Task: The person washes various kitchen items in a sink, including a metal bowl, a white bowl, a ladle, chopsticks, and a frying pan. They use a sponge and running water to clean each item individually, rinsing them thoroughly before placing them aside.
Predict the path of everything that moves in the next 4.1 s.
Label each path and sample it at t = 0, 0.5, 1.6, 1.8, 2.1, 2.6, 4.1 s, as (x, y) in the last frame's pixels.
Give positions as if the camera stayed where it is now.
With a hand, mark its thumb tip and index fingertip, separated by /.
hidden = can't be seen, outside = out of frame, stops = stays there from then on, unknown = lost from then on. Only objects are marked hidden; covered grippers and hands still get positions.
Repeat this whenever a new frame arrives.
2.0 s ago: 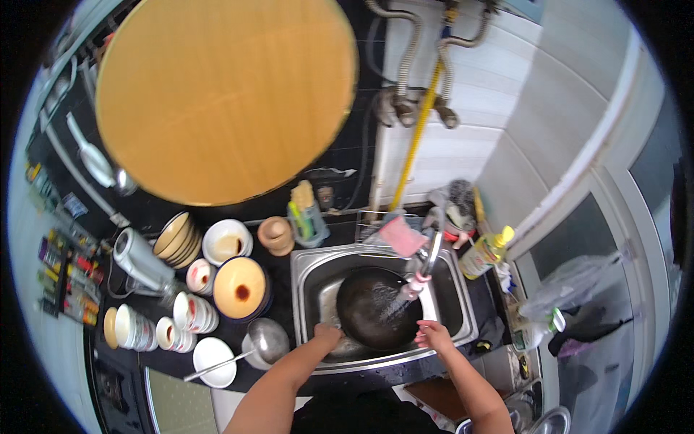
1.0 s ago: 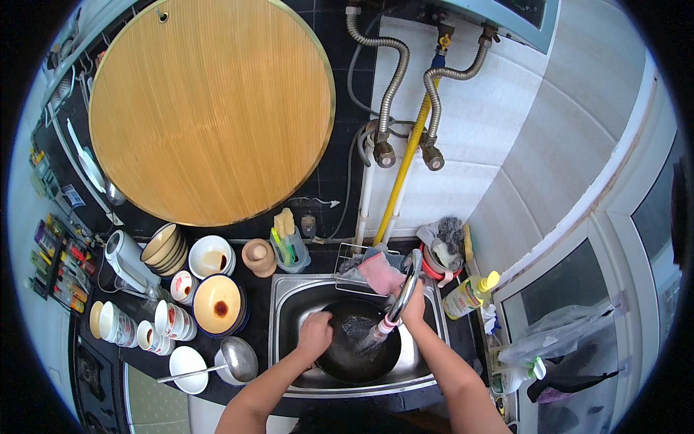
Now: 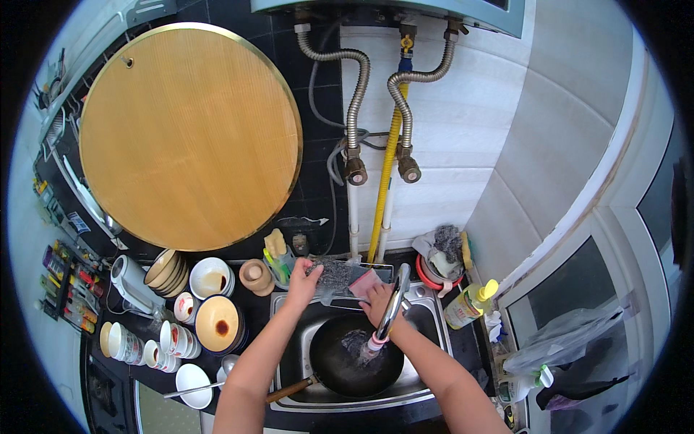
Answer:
grey steel wool scrubber: (334, 278) (296, 257) (385, 351) (393, 349) (443, 320) (465, 307) hidden
left hand: (322, 266)/(312, 266) (274, 262)/(269, 263) (377, 357)/(375, 345) (389, 353)/(387, 341) (435, 322)/(431, 314) (460, 305)/(457, 298) (307, 393)/(303, 385)
right hand: (364, 303)/(372, 293) (368, 305)/(373, 291) (440, 367)/(443, 356) (466, 347)/(471, 335) (494, 284)/(495, 276) (482, 268)/(475, 269) (374, 375)/(374, 369)

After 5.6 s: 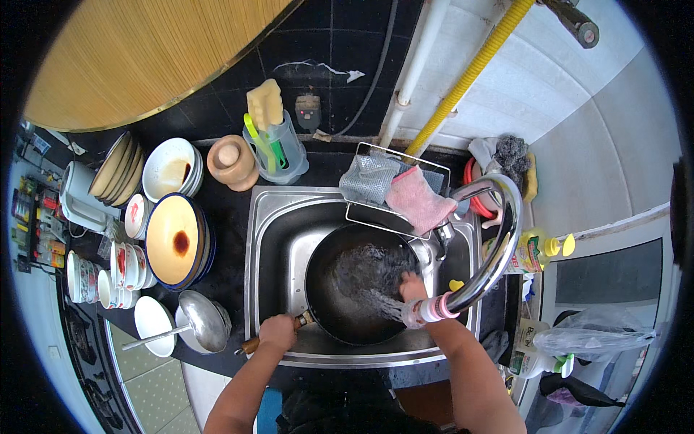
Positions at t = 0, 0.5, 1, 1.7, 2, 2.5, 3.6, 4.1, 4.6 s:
grey steel wool scrubber: (406, 271) hidden hidden (328, 295) (388, 270) (331, 254) (375, 233) (408, 262) (383, 266)
right hand: (398, 291)/(398, 289) (390, 298)/(392, 297) (361, 334)/(355, 325) (330, 310)/(327, 292) (371, 284)/(381, 266) (313, 279)/(321, 256) (369, 233)/(368, 223) (406, 271)/(406, 267) (371, 267)/(378, 260)

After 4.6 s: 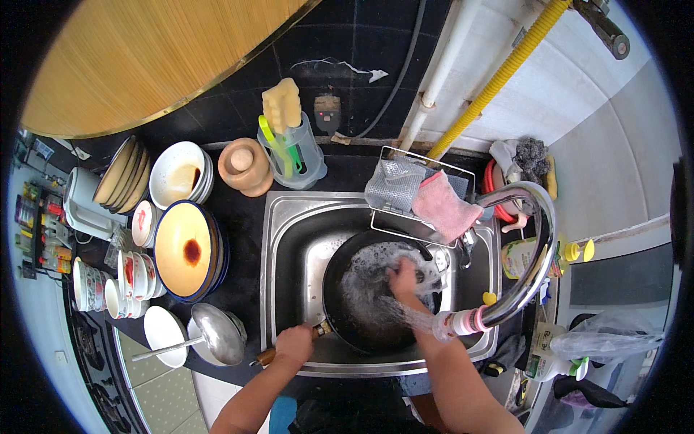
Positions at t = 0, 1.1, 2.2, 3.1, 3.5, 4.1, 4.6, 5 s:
grey steel wool scrubber: (400, 271) (395, 281) (364, 344) (376, 282) (382, 250) (439, 256) (429, 284) (420, 305)
right hand: (388, 272)/(395, 265) (387, 282)/(394, 269) (358, 339)/(351, 330) (388, 321)/(389, 314) (368, 266)/(373, 246) (428, 273)/(421, 256) (383, 352)/(373, 343) (415, 306)/(416, 297)

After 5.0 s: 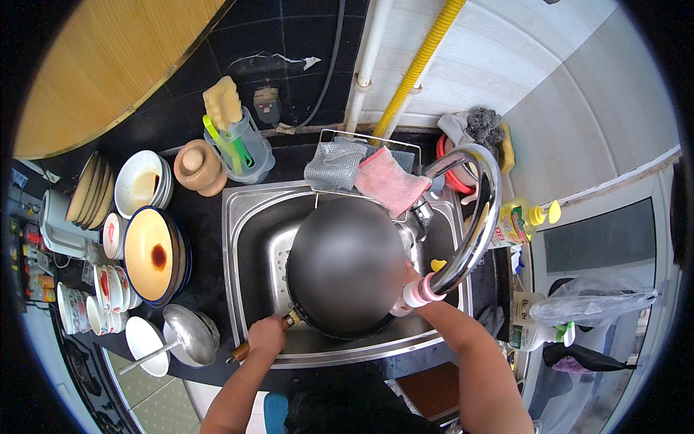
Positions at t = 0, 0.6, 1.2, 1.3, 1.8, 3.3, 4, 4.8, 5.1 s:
black wok with wooden handle: (346, 278) (349, 277) (350, 277) (350, 277) (351, 276) (358, 279) (307, 294) (340, 280) (335, 278)
grey steel wool scrubber: (390, 287) (378, 325) (351, 318) (347, 317) (397, 257) hidden (388, 292) (368, 290) (362, 290)
left hand: (281, 327)/(278, 327) (281, 330)/(280, 327) (283, 331)/(280, 328) (284, 331)/(281, 328) (284, 332)/(281, 329) (301, 347)/(296, 344) (250, 349)/(247, 331) (283, 343)/(279, 338) (277, 340)/(271, 329)
right hand: (386, 289)/(386, 280) (369, 329)/(362, 321) (358, 312)/(358, 295) (338, 325)/(336, 303) (376, 268)/(390, 243) (388, 308)/(388, 302) (390, 301)/(392, 294) (383, 298)/(385, 291) (349, 304)/(355, 287)

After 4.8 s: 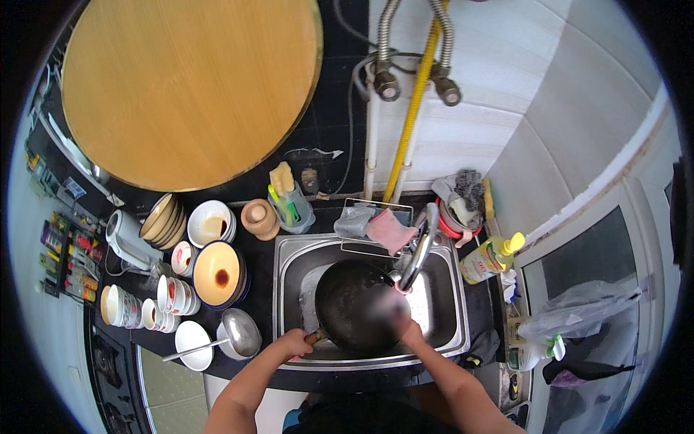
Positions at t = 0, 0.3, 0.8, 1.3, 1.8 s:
grey steel wool scrubber: (385, 322) (380, 322) (343, 315) (344, 318) (326, 307)
right hand: (395, 325)/(397, 320) (369, 333)/(375, 321) (339, 329)/(342, 313) (340, 333)/(340, 318) (324, 318)/(324, 307)

